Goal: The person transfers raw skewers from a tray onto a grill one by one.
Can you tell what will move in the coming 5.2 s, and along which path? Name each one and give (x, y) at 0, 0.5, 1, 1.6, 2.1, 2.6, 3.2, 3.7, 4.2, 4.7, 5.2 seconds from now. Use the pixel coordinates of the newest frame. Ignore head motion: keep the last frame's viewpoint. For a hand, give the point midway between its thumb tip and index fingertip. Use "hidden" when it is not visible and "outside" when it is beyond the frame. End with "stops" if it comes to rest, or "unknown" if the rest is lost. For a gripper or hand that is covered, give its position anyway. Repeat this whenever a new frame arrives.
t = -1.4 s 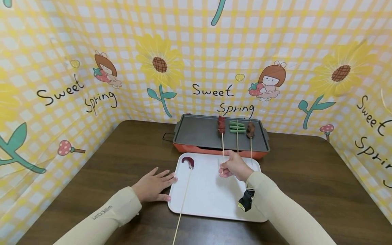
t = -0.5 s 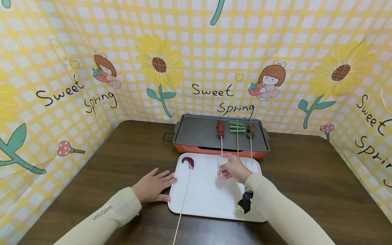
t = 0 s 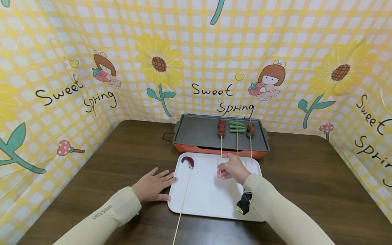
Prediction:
right hand: (212, 161) (209, 168) (206, 185) (199, 201) (187, 214) (175, 227) (170, 229) (169, 227) (169, 227) (169, 227) (171, 222)

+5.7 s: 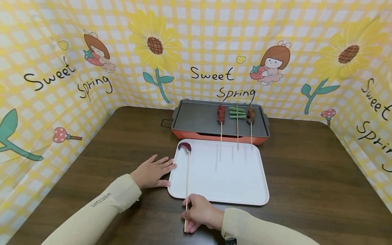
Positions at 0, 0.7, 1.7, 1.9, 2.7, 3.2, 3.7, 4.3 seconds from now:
purple octopus tentacle skewer: (187, 175) (186, 173) (188, 157) (189, 155) (192, 145) (195, 139) (199, 134) (200, 129)
right hand: (175, 210) (177, 210) (179, 195) (180, 192) (183, 181) (185, 172) (188, 165) (189, 160)

